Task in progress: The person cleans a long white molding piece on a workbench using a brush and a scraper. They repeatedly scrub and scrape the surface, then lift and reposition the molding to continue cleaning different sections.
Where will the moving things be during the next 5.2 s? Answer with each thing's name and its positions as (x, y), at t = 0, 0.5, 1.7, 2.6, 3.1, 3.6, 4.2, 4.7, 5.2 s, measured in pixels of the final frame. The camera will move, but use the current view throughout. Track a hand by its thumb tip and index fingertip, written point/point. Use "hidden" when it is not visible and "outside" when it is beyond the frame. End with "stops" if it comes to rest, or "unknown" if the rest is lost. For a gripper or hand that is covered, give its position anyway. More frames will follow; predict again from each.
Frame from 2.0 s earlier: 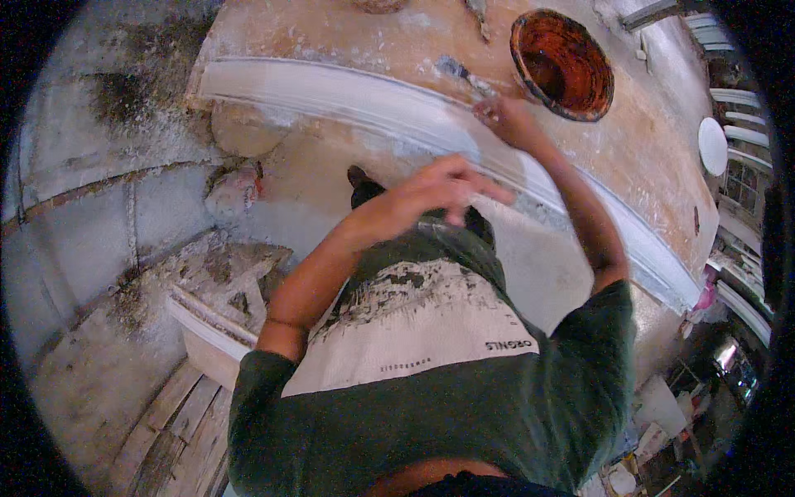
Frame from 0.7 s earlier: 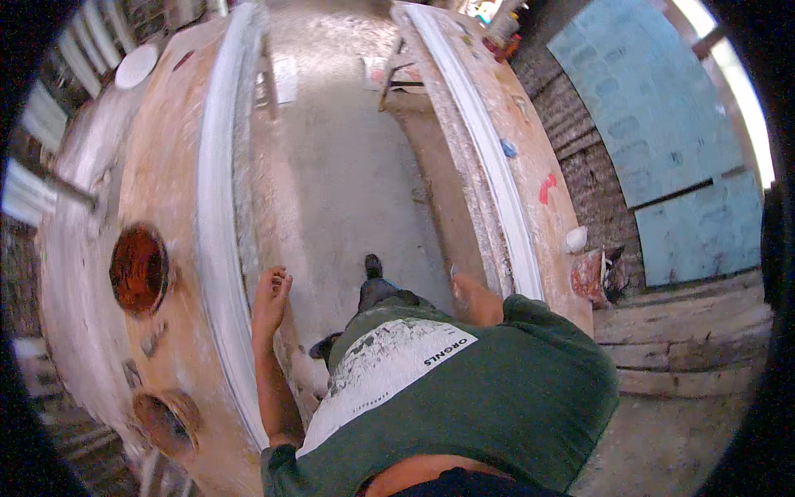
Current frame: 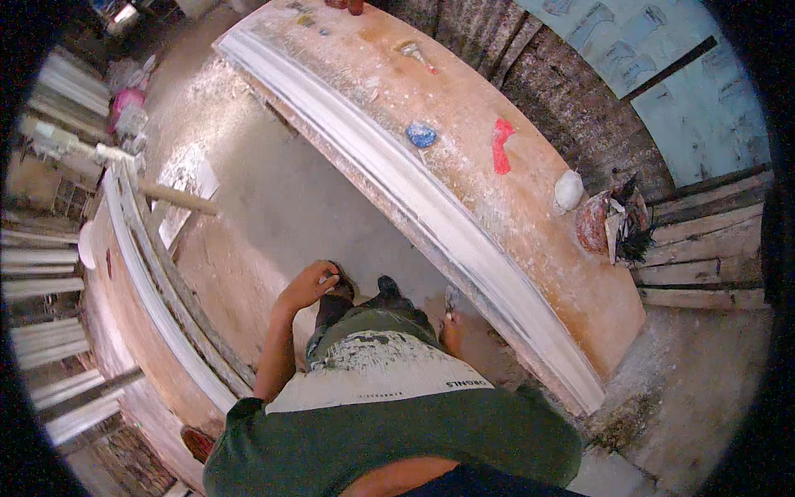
metal scraper with plaster-covered handle: (450, 306) (448, 298) hidden (175, 328) (215, 397) (271, 446) outside (334, 487) outside
paintbrush with red-tipped handle: (416, 55) (416, 55) (257, 56) (190, 370) (248, 396) (345, 436) (419, 482) outside outside
left hand: (337, 279)/(334, 275) (316, 188)/(320, 182) (202, 187)/(207, 188) (199, 357)/(203, 356) (252, 376)/(258, 371) (348, 412)/(355, 410) (417, 463)/(420, 459) (424, 492)/(425, 487) outside
right hand: (444, 313)/(444, 314) (463, 292)/(460, 288) (247, 69)/(253, 61) (174, 321)/(177, 328) (218, 396)/(221, 403) (268, 443)/(269, 446) outside (330, 487)/(331, 481) outside

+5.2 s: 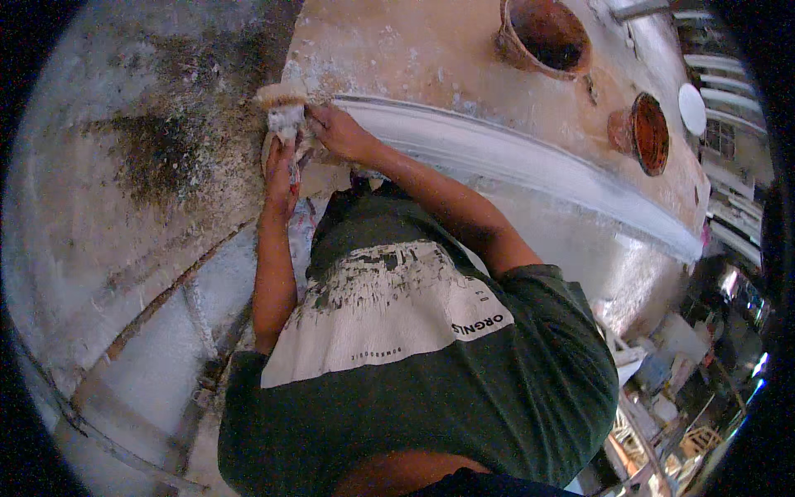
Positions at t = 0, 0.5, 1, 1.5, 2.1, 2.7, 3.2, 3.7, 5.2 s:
metal scraper with plaster-covered handle: (312, 117) (346, 110) (342, 71) (339, 77) (342, 78) (361, 88) (332, 89) (320, 105) (333, 95)
paintbrush with red-tipped handle: (286, 125) (361, 113) (306, 133) (397, 144) (405, 123) (413, 103) (414, 106) (414, 108) (411, 117)
left hand: (288, 141)/(287, 131) (360, 142)/(356, 122) (317, 155)/(314, 143) (386, 161)/(389, 145) (394, 144)/(395, 126) (393, 142)/(391, 121) (394, 138)/(392, 118) (395, 139)/(397, 122) (397, 138)/(399, 117)
right hand: (311, 126)/(305, 110) (364, 120)/(371, 122) (355, 83)/(360, 69) (316, 37)/(324, 38) (324, 30)/(334, 27) (374, 42)/(388, 41) (319, 39)/(326, 46) (302, 59)/(308, 66) (315, 89)/(329, 85)

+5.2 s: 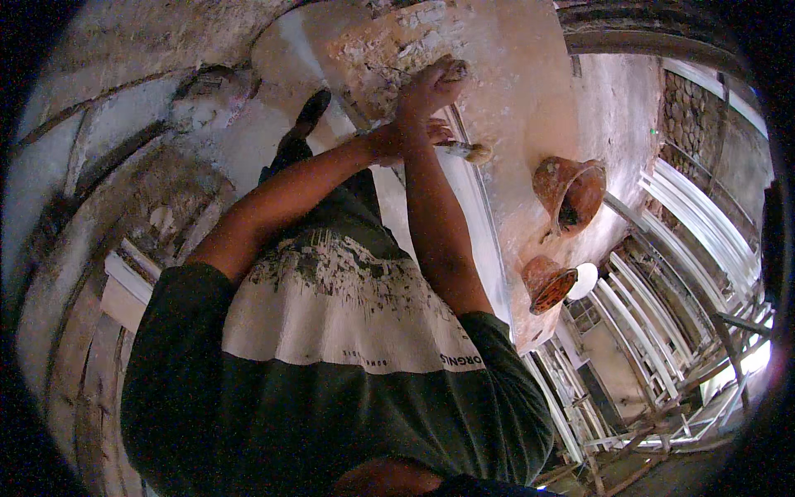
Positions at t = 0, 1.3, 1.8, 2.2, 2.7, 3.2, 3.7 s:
metal scraper with plaster-covered handle: (447, 77) (488, 134) (447, 164) (435, 157) (463, 158) (467, 158) (446, 102)
paintbrush with red-tipped handle: (457, 149) (419, 71) (406, 66) (409, 55) (412, 41) (377, 26) (431, 50)
left hand: (430, 147)/(450, 138) (397, 81)/(404, 61) (388, 81)/(398, 53) (404, 73)/(404, 50) (398, 57)/(390, 47) (364, 48)/(361, 43) (422, 65)/(422, 55)
right hand: (446, 57)/(454, 66) (475, 122)/(479, 124) (445, 143)/(451, 145) (438, 175)/(448, 174) (465, 181)/(468, 167) (468, 169)/(462, 161) (419, 112)/(463, 93)

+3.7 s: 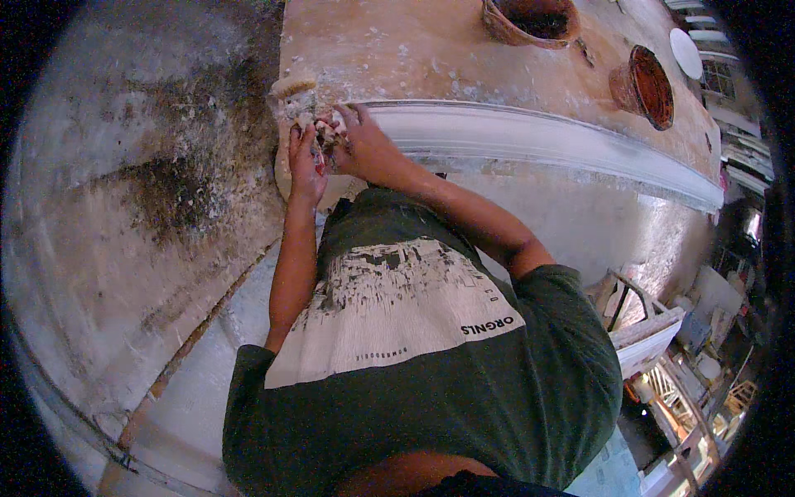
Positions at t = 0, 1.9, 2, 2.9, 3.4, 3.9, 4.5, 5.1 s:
metal scraper with plaster-covered handle: (332, 125) (475, 107) (477, 106) (486, 106) (596, 126) (355, 112) (428, 108) (592, 127)
paintbrush with red-tipped handle: (302, 116) (572, 168) (573, 166) (590, 218) (573, 217) (550, 203) (569, 187) (628, 207)
left hand: (309, 128)/(307, 120) (456, 116)/(460, 102) (455, 115)/(460, 102) (473, 110)/(484, 102) (583, 126)/(588, 122) (351, 123)/(352, 111) (423, 119)/(427, 102) (585, 131)/(584, 121)
right hand: (336, 148)/(324, 112) (571, 169)/(574, 164) (572, 168)/(575, 163) (589, 220)/(590, 216) (572, 220)/(574, 215) (549, 204)/(550, 199) (567, 189)/(569, 184) (628, 210)/(627, 207)

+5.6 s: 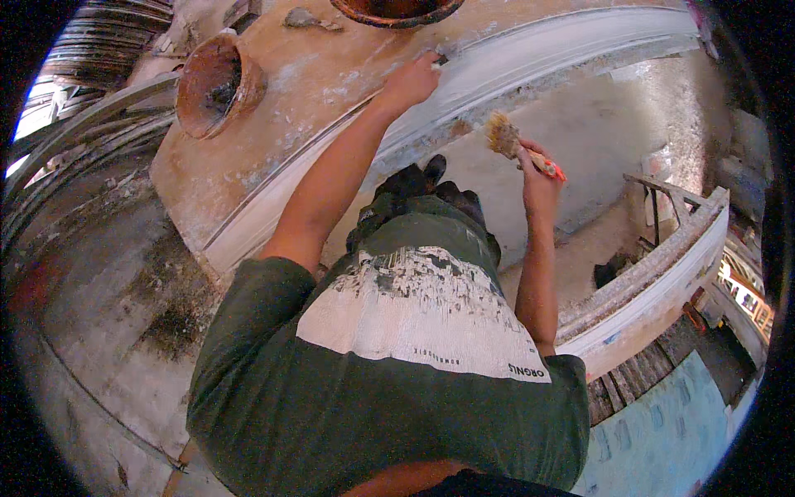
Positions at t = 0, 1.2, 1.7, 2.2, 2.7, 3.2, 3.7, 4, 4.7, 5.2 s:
metal scraper with plaster-covered handle: (435, 63) (461, 57) (462, 52) (556, 25) (348, 119) (482, 42) (547, 18) outside (553, 24) (552, 24)
paintbrush with red-tipped handle: (522, 148) (570, 108) (621, 104) (611, 95) (545, 102) (547, 94) (621, 91) (536, 47) (658, 23) (667, 39)
left hand: (427, 78)/(427, 62) (450, 68)/(456, 54) (460, 58)/(463, 47) (543, 34)/(542, 28) (351, 132)/(344, 123) (479, 53)/(470, 45) (550, 26)/(539, 22) outside (548, 24)/(542, 22) (552, 29)/(550, 22)
right hand: (521, 151)/(522, 146) (573, 112)/(573, 108) (620, 104)/(620, 101) (611, 96)/(610, 94) (544, 105)/(544, 99) (551, 97)/(549, 91) (618, 94)/(615, 87) (546, 57)/(534, 51) (657, 23)/(656, 20) (667, 40)/(666, 37)

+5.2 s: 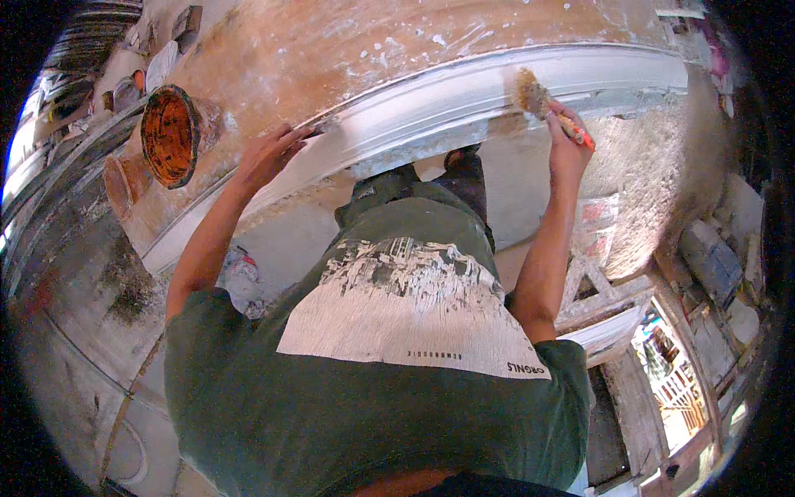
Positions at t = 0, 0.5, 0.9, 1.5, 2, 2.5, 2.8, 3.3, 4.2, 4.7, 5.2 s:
metal scraper with plaster-covered handle: (309, 133) (447, 71) (441, 74) (542, 52) (623, 49) (643, 44) (643, 45) (643, 19) (459, 73) (318, 130) (386, 85)
paintbrush with red-tipped handle: (551, 108) (555, 112) (559, 136) (605, 115) (680, 135) (682, 136) (686, 133) (659, 58) (659, 59) (593, 96) (597, 150)
left hand: (301, 145)/(308, 130) (427, 81)/(429, 75) (431, 82)/(436, 77) (537, 58)/(536, 55) (627, 52)/(621, 48) (645, 47)/(640, 43) (646, 50)/(636, 41) (645, 25)/(638, 26) (463, 89)/(453, 85) (311, 139)/(311, 138) (382, 95)/(378, 94)
right hand: (548, 111)/(552, 104) (553, 115)/(556, 108) (557, 139)/(560, 133) (604, 118)/(607, 113) (680, 138)/(680, 136) (682, 138)/(682, 136) (686, 134)/(685, 132) (665, 57)/(657, 56) (662, 59)/(661, 58) (600, 97)/(603, 93) (602, 153)/(608, 148)

